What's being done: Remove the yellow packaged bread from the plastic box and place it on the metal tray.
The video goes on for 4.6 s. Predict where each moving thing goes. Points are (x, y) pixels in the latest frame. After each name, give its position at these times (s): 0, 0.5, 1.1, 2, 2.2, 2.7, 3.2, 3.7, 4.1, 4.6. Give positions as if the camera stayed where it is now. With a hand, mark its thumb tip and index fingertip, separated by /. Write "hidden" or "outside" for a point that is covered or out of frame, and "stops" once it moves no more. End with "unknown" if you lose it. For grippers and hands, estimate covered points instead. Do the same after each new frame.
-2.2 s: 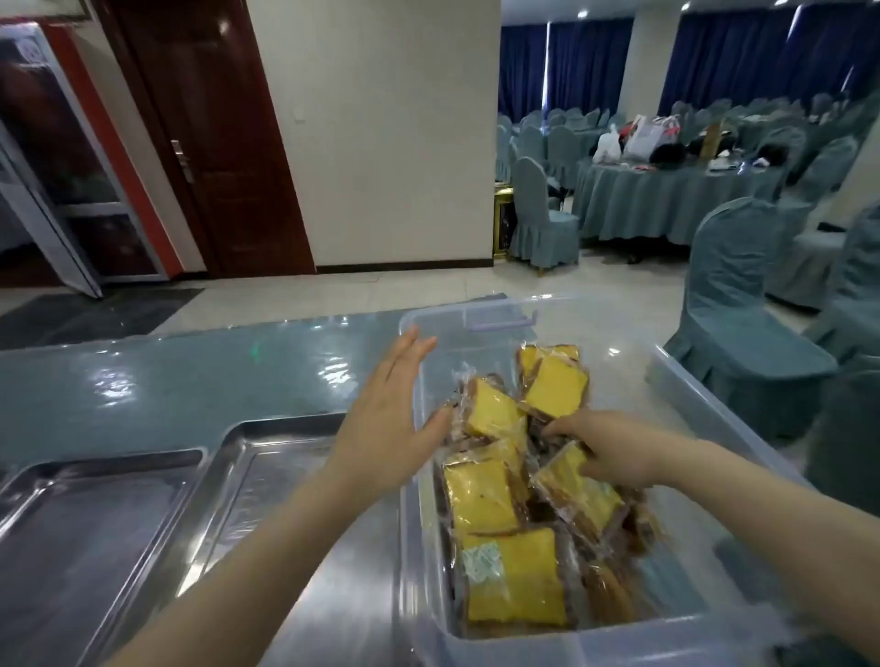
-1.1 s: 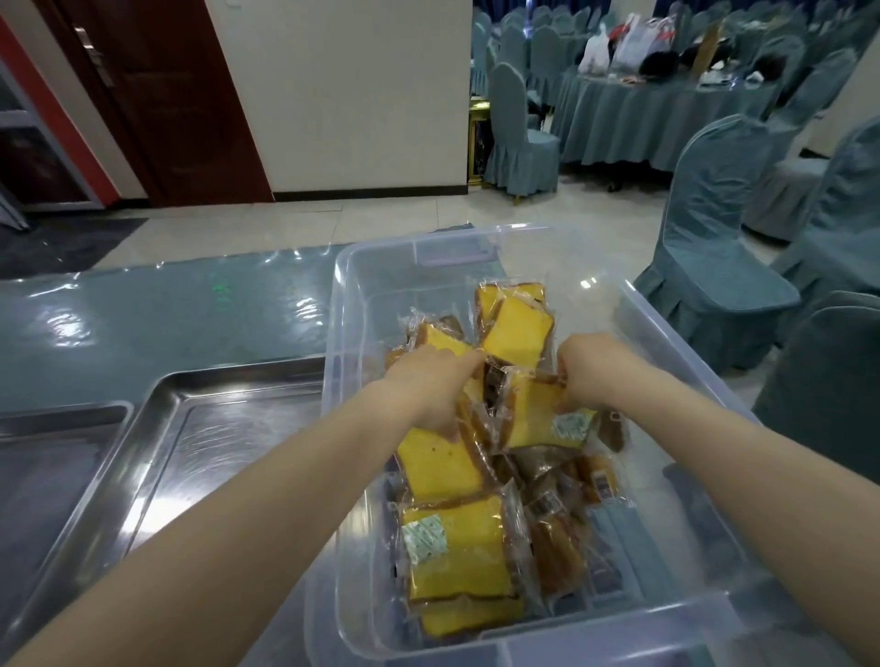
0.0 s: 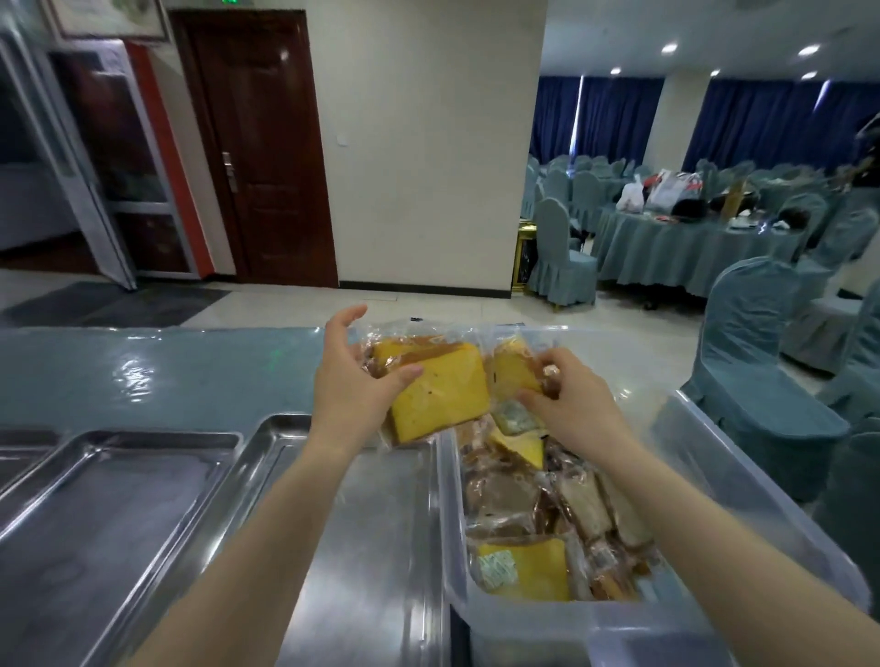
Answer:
bunch of yellow packaged bread slices: (433, 388) (238, 475) (98, 641) (54, 622) stops
yellow packaged bread slice with label: (516, 385) (271, 426) (74, 592) (88, 600) stops
yellow packaged bread slice: (518, 446) (518, 446) (518, 446) (518, 446) (518, 446) (518, 446) (518, 446) (514, 436) (519, 440) (516, 360)
pair of yellow packaged bread slices: (569, 405) (569, 405) (569, 405) (569, 405) (569, 405) (569, 405) (569, 405) (573, 418) (592, 435) (583, 418)
left hand: (422, 365)/(368, 304) (131, 466)/(77, 441) outside (149, 479)/(165, 445) (270, 440)/(278, 404) (456, 396)/(460, 362) (526, 404)/(515, 352) (504, 417)/(503, 380) (503, 415)/(525, 393) (498, 352)/(487, 324)
right hand: (513, 389)/(526, 368) (243, 438)/(267, 404) (17, 619)/(51, 588) (217, 498)/(209, 455) (342, 455)/(335, 411) (548, 426)/(541, 415) (561, 427)/(531, 392) (561, 423)/(544, 408) (597, 429)/(562, 409) (606, 404)/(583, 388)

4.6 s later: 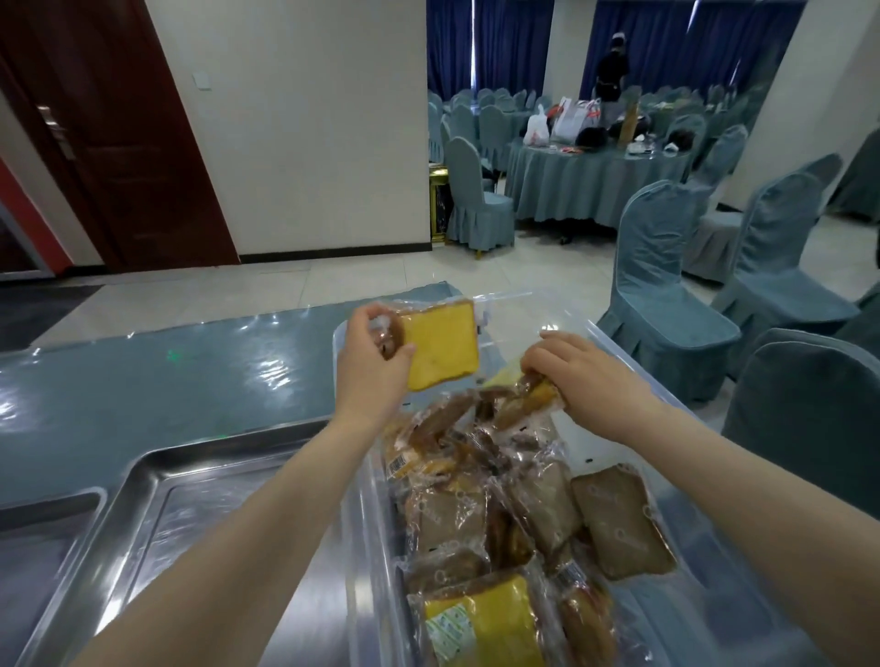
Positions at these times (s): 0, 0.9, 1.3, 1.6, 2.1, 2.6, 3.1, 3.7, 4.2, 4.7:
yellow packaged bread slice: (437, 344) outside outside outside stops
pair of yellow packaged bread slices: (523, 396) outside outside outside stops
pair of yellow packaged bread slices with label: (481, 626) (481, 626) (481, 626) (481, 626) (481, 626) (481, 626) (481, 626) (510, 633) (552, 464) (538, 441)
left hand: (411, 341)/(392, 309) outside outside outside outside (75, 619)/(75, 554) (371, 540)/(371, 477) (422, 532)/(410, 452) (426, 531)/(413, 450) (495, 457)/(471, 354)
right hand: (546, 381)/(519, 366) outside outside outside outside (219, 566)/(183, 539) (476, 621)/(469, 544) (517, 616)/(528, 593) (562, 482)/(567, 457) (550, 458)/(558, 418)

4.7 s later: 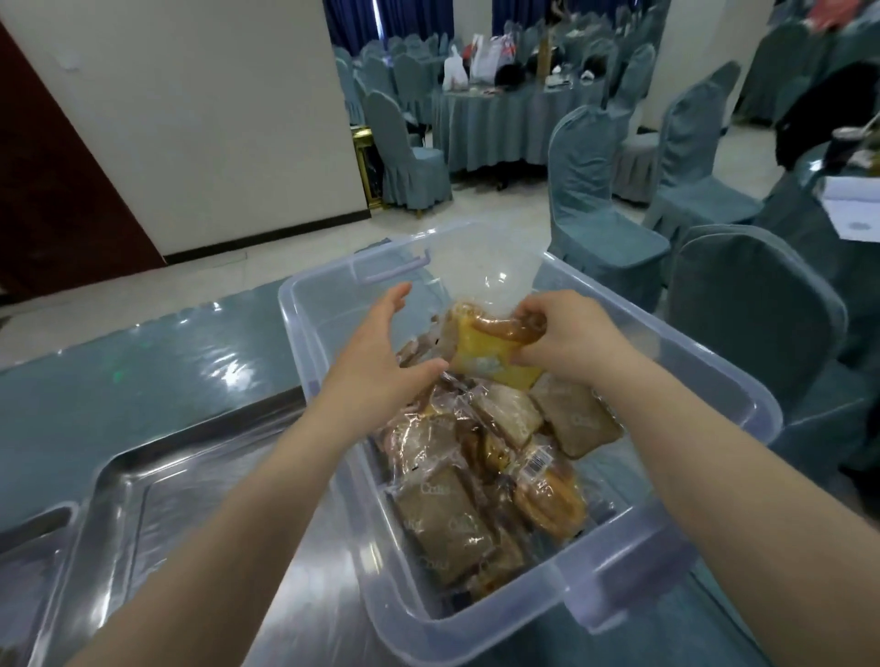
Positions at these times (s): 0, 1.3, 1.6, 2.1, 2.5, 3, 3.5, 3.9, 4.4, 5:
pair of yellow packaged bread slices with label: (492, 348) (230, 361) (243, 371) (250, 374) (233, 372) (77, 433) outside outside outside outside
bunch of brown packaged bread slices: (437, 495) (437, 495) (434, 486) (434, 485) (424, 439) (367, 377) outside outside outside outside
left hand: (452, 361)/(413, 273) (213, 353)/(174, 340) (226, 363)/(191, 348) (232, 369)/(189, 352) (220, 381)/(166, 353) (40, 453)/outside outside outside outside outside
right hand: (504, 357)/(506, 322) (411, 417)/(404, 384) (497, 467)/(409, 469) (452, 449)/(397, 489) (465, 388)/(388, 398) (439, 324)/(339, 329) (160, 439)/outside outside outside outside

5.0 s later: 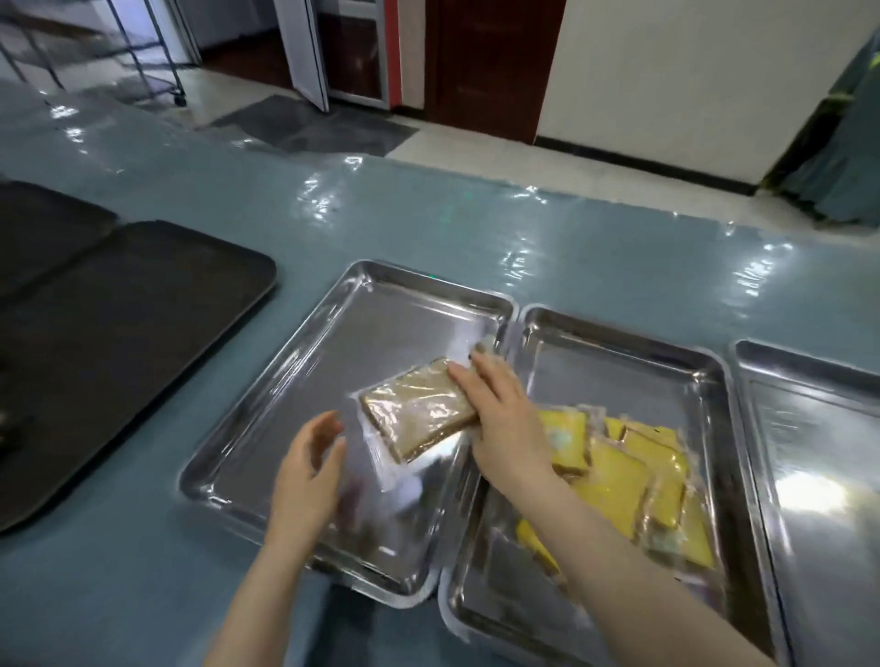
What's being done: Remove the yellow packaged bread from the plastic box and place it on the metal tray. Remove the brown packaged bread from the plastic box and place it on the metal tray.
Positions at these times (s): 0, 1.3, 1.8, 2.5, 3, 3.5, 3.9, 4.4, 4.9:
bunch of brown packaged bread slices: (418, 410) (459, 500) stops
left hand: (343, 441)/(342, 414) outside outside outside outside outside outside outside outside
right hand: (481, 423)/(455, 363) outside unknown

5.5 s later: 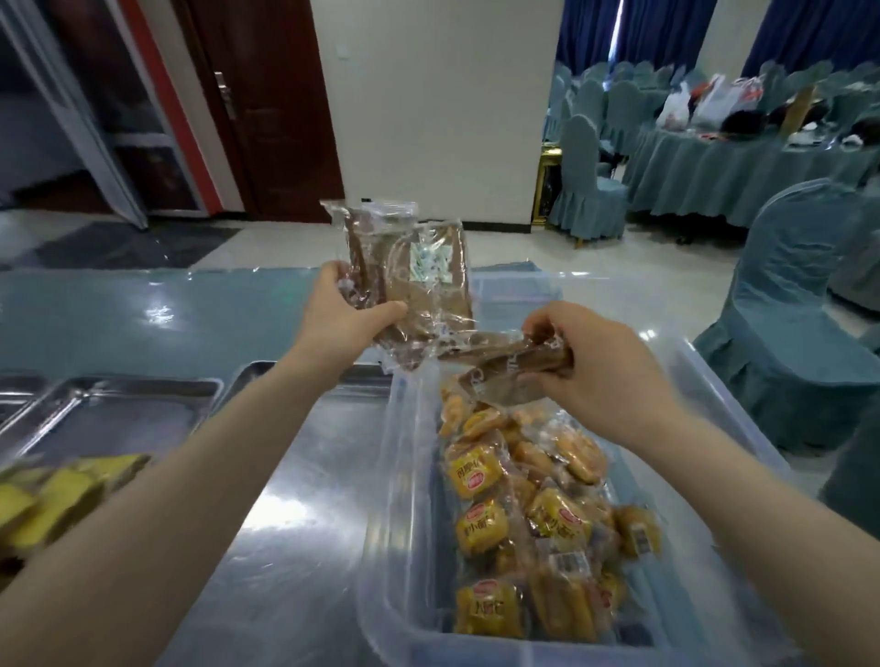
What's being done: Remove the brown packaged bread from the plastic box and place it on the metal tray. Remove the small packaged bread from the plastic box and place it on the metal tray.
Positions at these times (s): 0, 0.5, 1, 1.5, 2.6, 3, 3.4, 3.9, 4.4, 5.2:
bunch of brown packaged bread slices with label: (410, 279) (10, 367) outside outside outside outside outside hidden hidden hidden
pair of brown packaged bread slices: (506, 366) (3, 477) outside outside outside outside outside hidden hidden hidden
handful of small packaged buns: (564, 553) (564, 553) (564, 553) (564, 553) (564, 553) (564, 553) (564, 553) (564, 553) (564, 553) (549, 528)
left hand: (404, 303)/(365, 271) outside outside outside outside outside outside (150, 627)/(164, 612) (375, 414)/(383, 397) (471, 382)/(468, 348)
right hand: (522, 374)/(523, 340) (14, 504)/outside outside outside outside outside outside outside (515, 451)/(511, 420) (520, 532)/(529, 438)

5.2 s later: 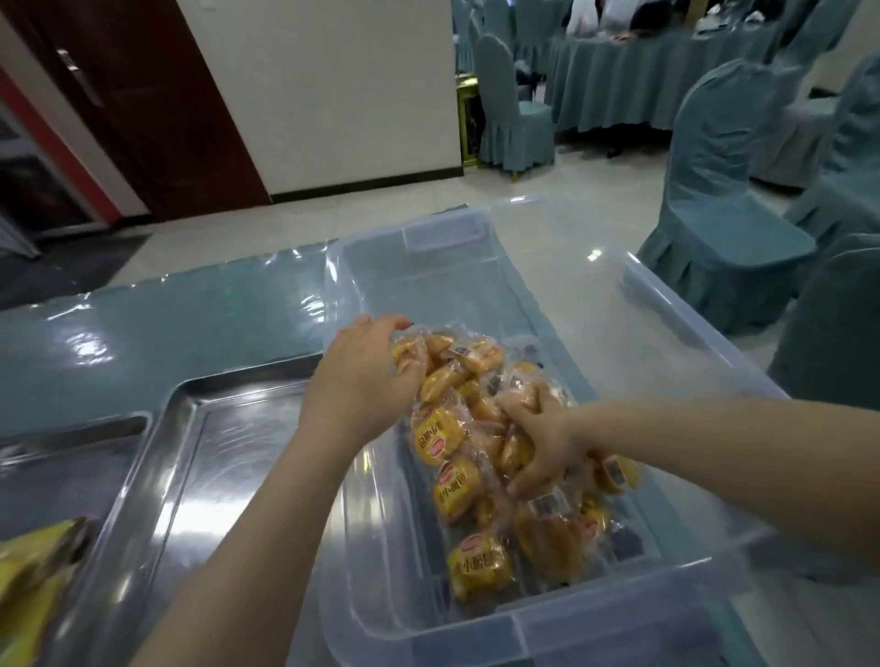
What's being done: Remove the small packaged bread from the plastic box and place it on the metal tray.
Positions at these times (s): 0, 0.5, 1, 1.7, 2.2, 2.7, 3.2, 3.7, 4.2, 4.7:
handful of small packaged buns: (443, 444) (443, 444) (443, 444) (443, 444) (443, 444) (458, 421) (453, 403) (464, 339) (100, 311) (59, 637)
handful of small packaged buns: (533, 481) (529, 460) (540, 360) (552, 365) (555, 398) (554, 421) (556, 425) (534, 349) (304, 301) (205, 574)
left hand: (416, 355)/(406, 317) (416, 354)/(408, 315) (427, 364)/(414, 320) (451, 466)/(493, 375) (481, 464)/(487, 374) (504, 500)/(490, 392) (466, 434)/(473, 386) (466, 317)/(464, 267) (96, 305)/outside (119, 594)/(56, 518)
right hand: (506, 494)/(497, 393) (522, 456)/(489, 409) (550, 337)/(511, 304) (556, 334)/(522, 309) (550, 369)/(514, 340) (550, 395)/(504, 363) (553, 398)/(505, 365) (537, 329)/(500, 289) (321, 283)/(266, 157) (190, 563)/(153, 462)

